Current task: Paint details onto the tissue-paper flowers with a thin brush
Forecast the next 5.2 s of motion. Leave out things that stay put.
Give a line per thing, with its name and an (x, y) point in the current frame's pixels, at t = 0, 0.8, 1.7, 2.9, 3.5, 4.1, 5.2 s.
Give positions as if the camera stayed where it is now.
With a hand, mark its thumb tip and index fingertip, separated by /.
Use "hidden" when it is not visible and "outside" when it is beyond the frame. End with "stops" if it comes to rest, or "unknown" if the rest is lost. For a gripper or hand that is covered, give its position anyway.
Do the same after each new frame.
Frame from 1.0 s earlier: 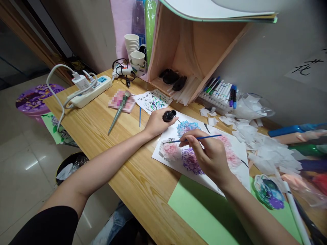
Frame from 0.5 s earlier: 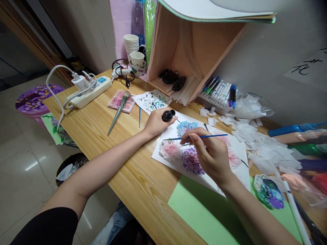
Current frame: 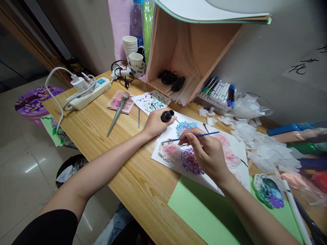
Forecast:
thin blue paintbrush: (192, 137) (233, 130) (228, 125) (195, 139) (195, 140) (197, 134) (194, 133)
small black ink bottle: (166, 116) (166, 117) (170, 124) (168, 119) stops
left hand: (177, 117)/(169, 120) (176, 119)/(170, 121) (175, 126)/(173, 126) (175, 120)/(168, 122) stops
right hand: (186, 135)/(181, 141) (235, 123)/(211, 128) (230, 119)/(210, 125) (189, 135)/(182, 143) (191, 136)/(183, 144) (200, 126)/(188, 134) (198, 125)/(188, 133)

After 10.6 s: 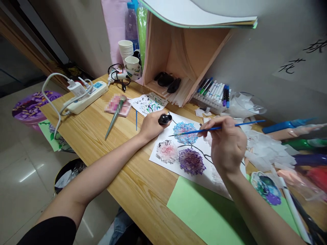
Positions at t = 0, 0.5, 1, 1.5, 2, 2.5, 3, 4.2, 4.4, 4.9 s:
thin blue paintbrush: (215, 129) (225, 130) (267, 124) (267, 139) outside outside outside outside outside (277, 193)
small black ink bottle: (164, 120) (165, 125) (156, 113) (147, 117) stops
white sheet with tissue-paper flowers: (197, 154) (197, 154) (197, 154) (197, 154) (197, 154) (197, 150) (198, 152) (201, 151) (202, 149) (203, 148)
left hand: (170, 121)/(166, 122) (170, 126)/(169, 126) (168, 115)/(161, 117) (157, 121)/(152, 118) (171, 134)/(170, 125) (207, 122)/(208, 123) (205, 124)/(207, 122) (180, 136)/(174, 134) (181, 133)/(176, 133) (160, 138)/(152, 134)
right hand: (228, 119)/(207, 128) (231, 125)/(208, 131) (304, 116)/(250, 120) (288, 138)/(284, 141) outside outside outside outside outside (297, 197)/(278, 191)

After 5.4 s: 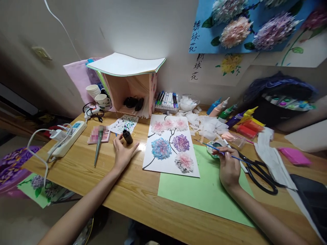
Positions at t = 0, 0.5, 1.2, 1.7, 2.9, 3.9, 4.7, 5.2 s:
thin blue paintbrush: (221, 150) (225, 156) (230, 157) (232, 162) (263, 140) (258, 168) (213, 164) (213, 164)
small black ink bottle: (127, 137) (125, 135) (125, 136) (130, 138) (206, 149) stops
left hand: (137, 144)/(123, 134) (135, 139)/(121, 132) (135, 139)/(124, 133) (139, 142)/(136, 135) (195, 145)/(196, 137) (144, 128)/(145, 136) stops
right hand: (227, 153)/(221, 152) (226, 154)/(220, 153) (228, 155)/(223, 154) (229, 159)/(225, 156) (263, 135)/(248, 141) (264, 163)/(249, 167) (218, 163)/(211, 165) (217, 163)/(210, 165)

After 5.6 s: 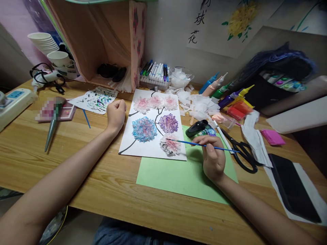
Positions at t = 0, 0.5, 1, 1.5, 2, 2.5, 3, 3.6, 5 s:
thin blue paintbrush: (203, 146) (203, 143) (205, 147) (204, 147) (205, 146) (204, 146) (208, 147) (286, 130) (233, 144)
right hand: (208, 143)/(201, 145) (207, 142)/(202, 142) (209, 146)/(205, 147) (206, 146)/(201, 147) (208, 145)/(203, 146) (210, 145)/(204, 146) (211, 145)/(206, 146) (292, 127)/(260, 129) (246, 144)/(228, 143)

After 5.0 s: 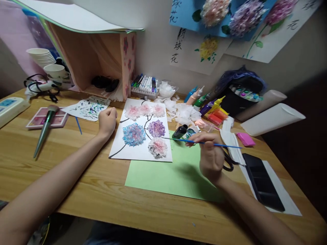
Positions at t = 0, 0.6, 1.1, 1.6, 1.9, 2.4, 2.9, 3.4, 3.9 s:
thin blue paintbrush: (201, 142) (181, 148) (182, 149) (180, 149) (179, 149) (179, 151) (179, 151) (183, 147) (161, 133)
right hand: (210, 142)/(198, 142) (184, 148)/(177, 149) (184, 149)/(176, 150) (183, 150)/(173, 150) (182, 149)/(172, 150) (180, 151)/(170, 151) (179, 151)/(169, 151) (185, 146)/(174, 148) (157, 131)/(155, 141)

